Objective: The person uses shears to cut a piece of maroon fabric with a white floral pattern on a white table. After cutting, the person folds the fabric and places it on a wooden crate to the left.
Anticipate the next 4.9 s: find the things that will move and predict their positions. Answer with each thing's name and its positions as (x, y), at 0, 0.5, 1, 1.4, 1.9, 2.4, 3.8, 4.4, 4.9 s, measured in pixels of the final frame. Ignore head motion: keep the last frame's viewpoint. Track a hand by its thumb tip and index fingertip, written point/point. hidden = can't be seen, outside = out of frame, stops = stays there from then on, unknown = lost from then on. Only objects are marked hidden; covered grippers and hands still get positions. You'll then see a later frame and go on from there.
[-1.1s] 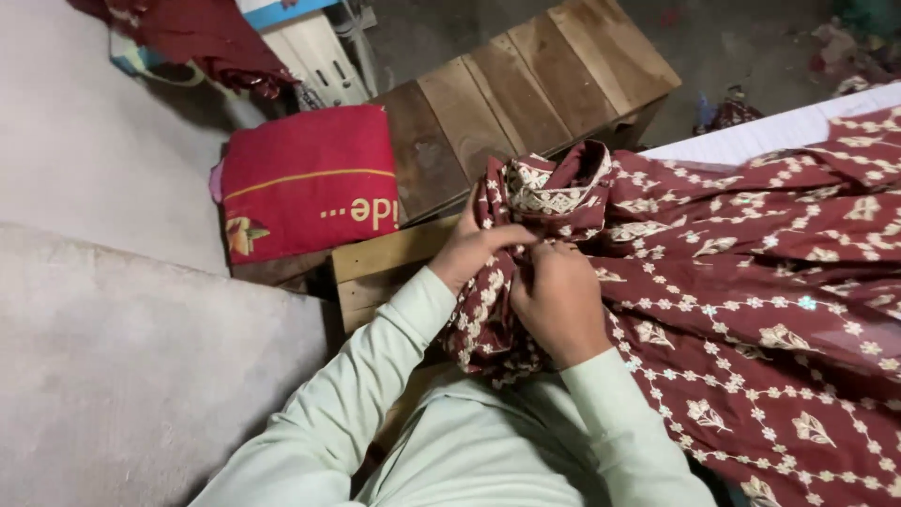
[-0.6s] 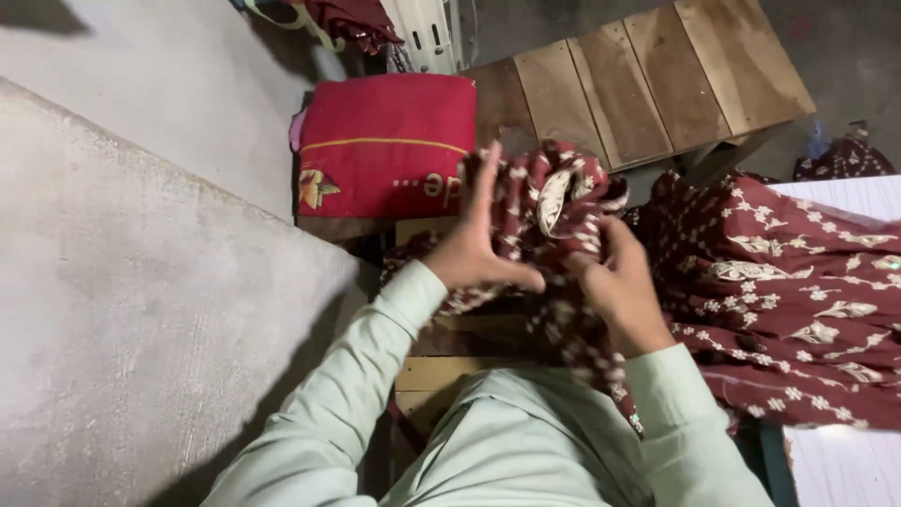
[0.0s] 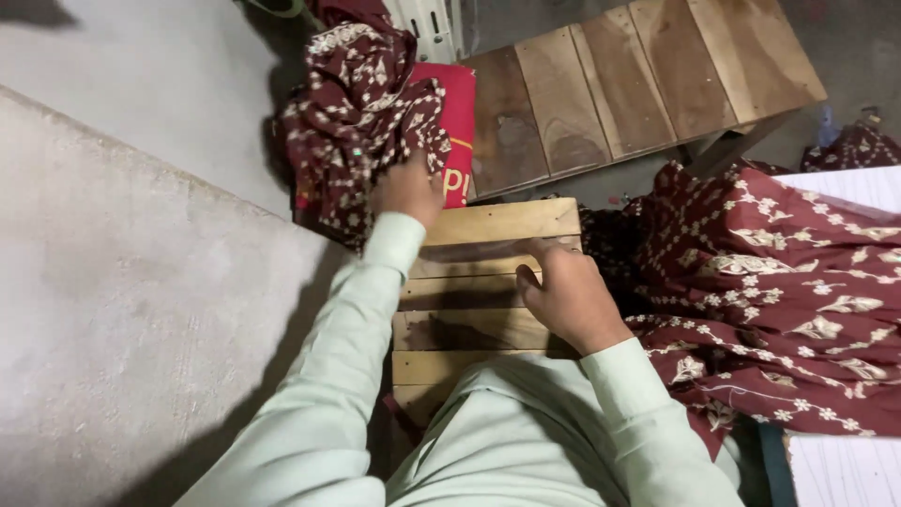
maroon floral garment with embroidered collar: (359, 127) (654, 200) stops
large maroon floral fabric piece: (774, 296) outside outside outside outside outside outside outside outside
left hand: (439, 180)/(428, 168) (849, 344)/outside (892, 365)/(898, 327) outside (881, 427)/(895, 416) (868, 356)/outside (881, 285)/(858, 274) outside (854, 305)/(878, 302)
right hand: (526, 274)/(516, 250) (859, 371)/outside outside outside outside outside outside outside outside

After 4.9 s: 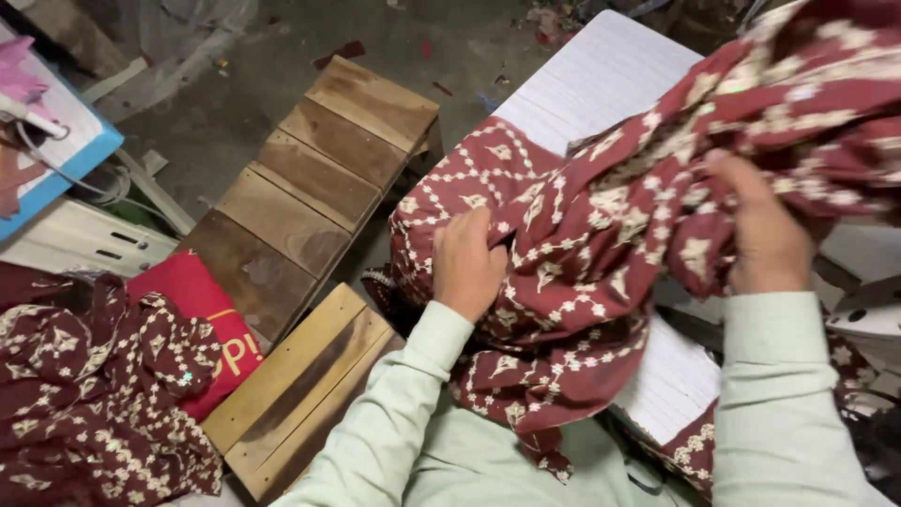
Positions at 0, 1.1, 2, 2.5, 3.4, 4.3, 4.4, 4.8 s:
large maroon floral fabric piece: (619, 225) (617, 241) (571, 253) (578, 216) (568, 232) (306, 328) (310, 357) (346, 369)
left hand: (497, 242)/(500, 234) (571, 233)/(568, 196) (554, 198)/(563, 176) (489, 342)/(476, 293) (538, 226)/(484, 179) (336, 352)/(282, 227) (330, 392)/(281, 273) (360, 428)/(337, 351)
right hand: (730, 145)/(754, 139) (649, 200)/(657, 190) (543, 250)/(599, 146) (610, 175)/(662, 108) (546, 265)/(564, 237) (354, 342)/(377, 339) (364, 377)/(401, 417) (506, 301)/(521, 262)

